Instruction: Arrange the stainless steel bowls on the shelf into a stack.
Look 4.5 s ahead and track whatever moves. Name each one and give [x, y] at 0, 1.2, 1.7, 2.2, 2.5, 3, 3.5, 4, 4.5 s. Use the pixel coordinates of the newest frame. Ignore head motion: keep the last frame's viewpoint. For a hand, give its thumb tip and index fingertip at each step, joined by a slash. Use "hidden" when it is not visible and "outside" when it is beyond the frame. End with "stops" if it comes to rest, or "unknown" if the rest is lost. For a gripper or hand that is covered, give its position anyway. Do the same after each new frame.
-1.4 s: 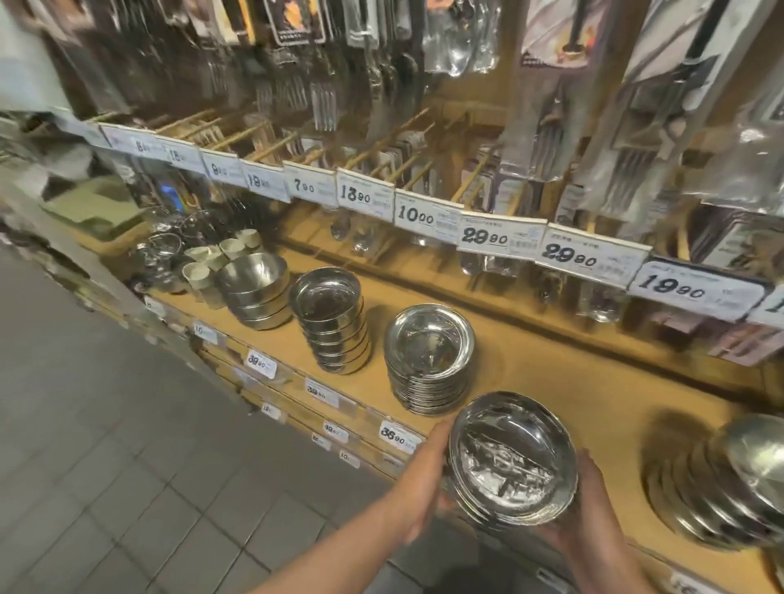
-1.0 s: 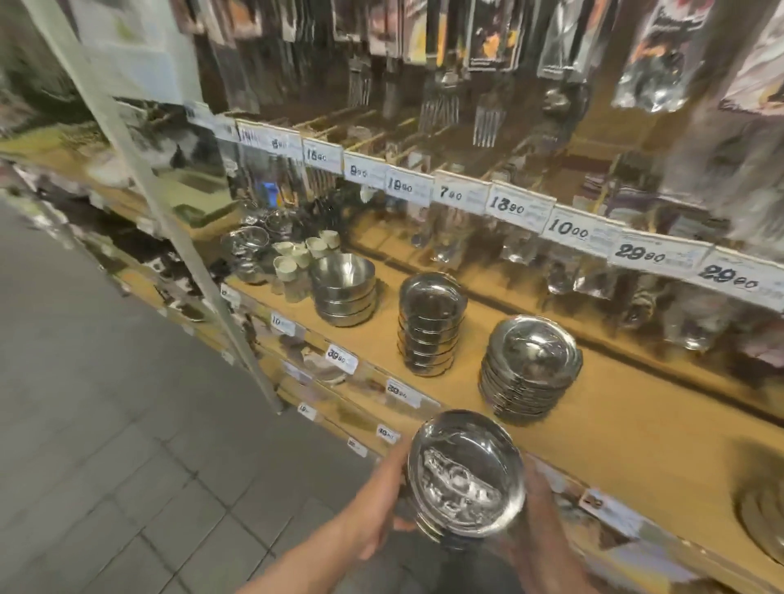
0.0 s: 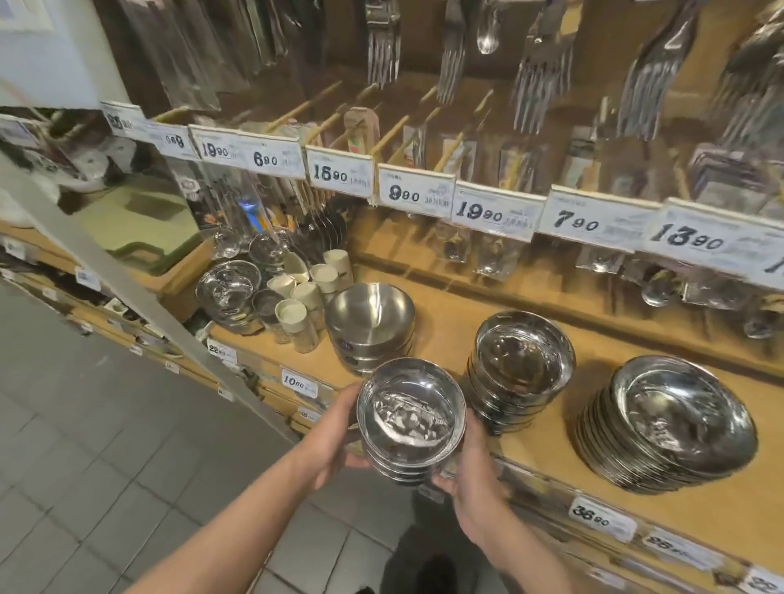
stack of wide polished steel bowls: [410, 420] [407, 370] [406, 356] [399, 357] stops
left hand: [363, 380]/[387, 391] [369, 327]/[388, 338] [364, 327]/[383, 341] [386, 426]/[396, 436] [552, 515]/[553, 523] outside outside outside/[770, 545] [577, 408]/[596, 413]
right hand: [466, 406]/[441, 404] [447, 379]/[427, 370] [443, 367]/[418, 359] [561, 514]/[537, 502] outside outside outside outside [730, 422]/[683, 414]

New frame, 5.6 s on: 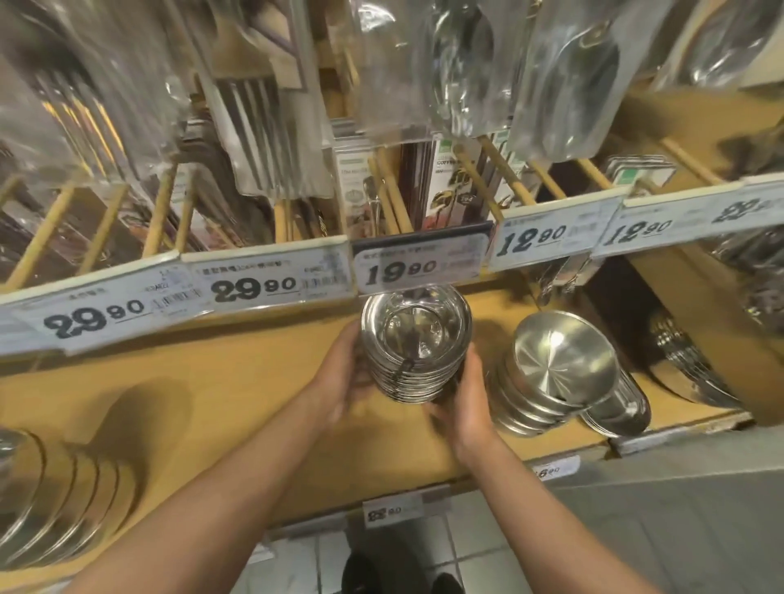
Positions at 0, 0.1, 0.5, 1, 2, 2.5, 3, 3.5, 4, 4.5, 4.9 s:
stack of shallow rimmed steel dishes: [414, 342] [415, 339] [416, 340] [416, 340] [416, 340] [416, 340] [416, 340] [416, 340] [416, 340] [414, 338] [476, 333]
stack of small brushed steel bowls: [552, 372] [552, 372] [552, 372] [532, 367] [467, 425] [293, 426] [253, 406] stops
left hand: [362, 318]/[391, 338] [349, 328]/[375, 343] [440, 418]/[452, 429] [486, 373]/[513, 379] [413, 431]/[446, 428] [227, 436]/[266, 422] [191, 407]/[239, 397] [200, 455]/[229, 448] [371, 405]/[396, 407] [362, 332]/[390, 334] [423, 331]/[455, 333]
right hand: [464, 341]/[430, 335] [461, 359]/[430, 350] [568, 446]/[539, 444] [594, 377]/[558, 370] [515, 413]/[483, 416] [334, 403]/[315, 413] [303, 387]/[278, 390] [351, 399]/[351, 387] [515, 359]/[498, 354] [467, 325]/[439, 321] [515, 316]/[491, 319]

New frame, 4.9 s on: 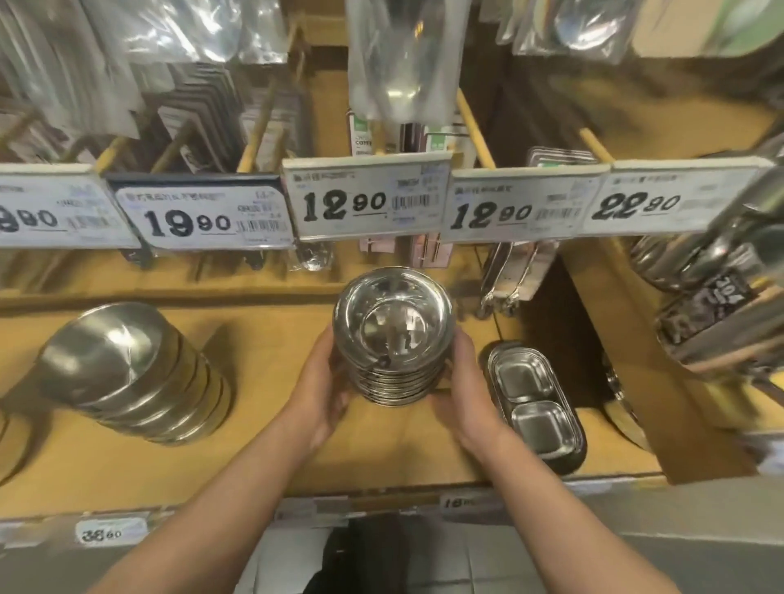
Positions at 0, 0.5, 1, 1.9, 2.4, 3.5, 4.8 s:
stack of shallow rimmed steel dishes: [394, 334] [436, 326] [440, 324] [448, 334] stops
stack of small brushed steel bowls: [135, 372] [135, 372] [135, 372] [135, 372] [135, 372] [288, 321] [282, 327]
left hand: [342, 326]/[374, 333] [375, 320]/[398, 329] [384, 314]/[405, 321] [228, 447]/[249, 446] [49, 436]/[82, 422] [241, 316]/[276, 325] outside
right hand: [444, 324]/[419, 323] [491, 326]/[469, 319] [495, 319]/[469, 314] [461, 410]/[441, 406] [296, 388]/[286, 391] [327, 311]/[308, 315] [155, 435]/[155, 447]

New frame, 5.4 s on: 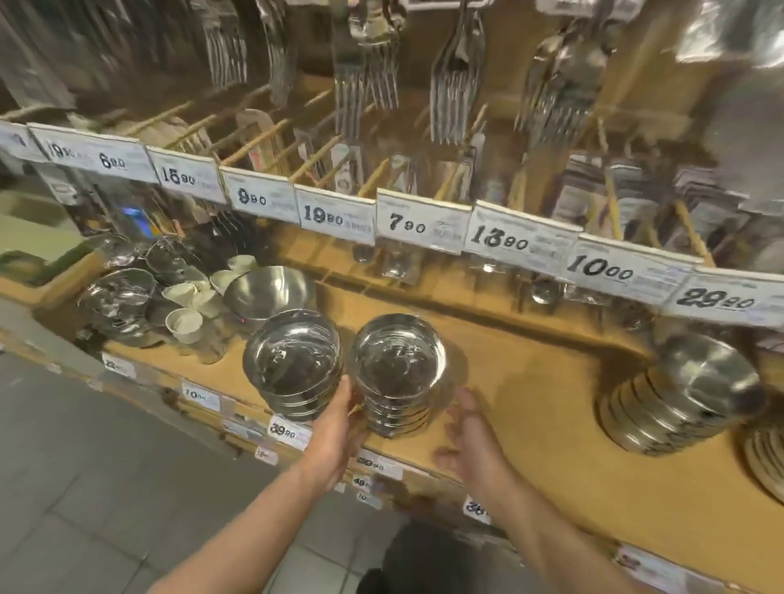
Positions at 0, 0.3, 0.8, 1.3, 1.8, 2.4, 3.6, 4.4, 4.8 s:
stack of wide polished steel bowls: [294, 364] [294, 364] [294, 364] [294, 364] [294, 364] [294, 364] [379, 389] [375, 380] [375, 380]
tall stack of medium polished steel bowls: [397, 374] [399, 371] [499, 359] [563, 367] [563, 358] stops
stack of three wide brushed steel bowls: [270, 298] [270, 298] [270, 298] [270, 298] [270, 298] [270, 298] [270, 298] [270, 298] [288, 298]
left hand: [350, 378]/[370, 379] [362, 366]/[383, 373] [452, 353]/[477, 364] [518, 354]/[545, 361] [498, 360]/[517, 363] [333, 435]/[349, 438] [332, 371]/[357, 378] [220, 305]/[246, 302] [245, 295]/[264, 297]
right hand: [457, 385]/[455, 380] [444, 374]/[425, 363] [539, 360]/[517, 350] [609, 363]/[576, 355] [603, 386]/[576, 376] [433, 416]/[417, 422] [426, 383]/[406, 379] [348, 287]/[351, 297] [321, 288]/[326, 297]

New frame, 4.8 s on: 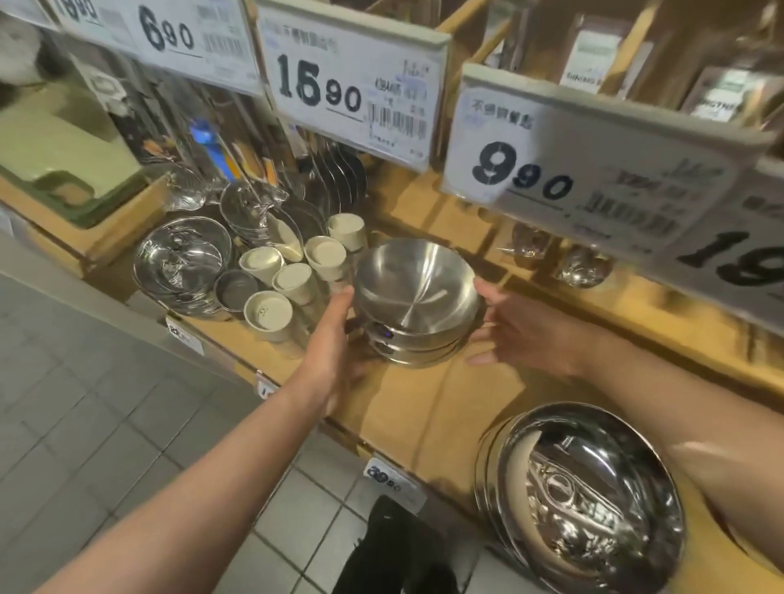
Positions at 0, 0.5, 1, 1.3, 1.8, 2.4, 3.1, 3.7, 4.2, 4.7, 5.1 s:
stack of wide polished steel bowls: [581, 502] [581, 502] [581, 502] [581, 502] [581, 502] [581, 502] [581, 502] [581, 502] [581, 502] [568, 515] [567, 491]
stack of three wide brushed steel bowls: [415, 300] [534, 333] [646, 361] [649, 361] [649, 358] [651, 361] [645, 355] stops
left hand: [353, 287]/[376, 290] [477, 285]/[488, 322] [588, 323]/[602, 352] [590, 323]/[589, 336] [590, 325]/[591, 324] [597, 317]/[603, 316] [591, 314]/[592, 312] [570, 323]/[572, 323] [485, 396]/[488, 381] [507, 445]/[535, 471] unknown
right hand: [463, 289]/[454, 291] [608, 325]/[569, 330] [711, 356]/[670, 355] [723, 369]/[682, 366] [728, 372]/[687, 356] [743, 371]/[721, 351] [733, 367]/[717, 345] [746, 408]/[710, 403] outside outside/[721, 553] [673, 545]/[604, 516]

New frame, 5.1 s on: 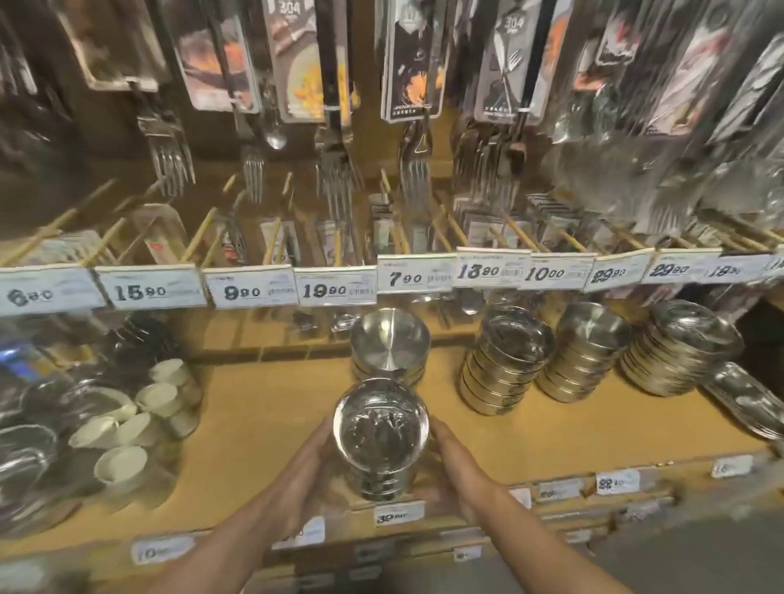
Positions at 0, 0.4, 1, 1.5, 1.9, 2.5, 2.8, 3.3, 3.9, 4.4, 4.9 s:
stack of wide polished steel bowls: [381, 436] [381, 425] [366, 433] [273, 402] [239, 378] [226, 380] [225, 380] [220, 384] stops
stack of three wide brushed steel bowls: [390, 347] [390, 347] [390, 347] [390, 347] [390, 347] [390, 347] [390, 347] [390, 347] [377, 367] [366, 371] [366, 370]
right hand: [426, 420]/[402, 434] [424, 412]/[400, 422] [407, 409]/[387, 422] [301, 374]/[287, 385] [266, 344]/[256, 358] [251, 343]/[240, 352] [268, 354]/[253, 361] [435, 371]/[424, 371] [409, 354]/[397, 350] [398, 362]/[383, 356] [402, 361]/[388, 352]

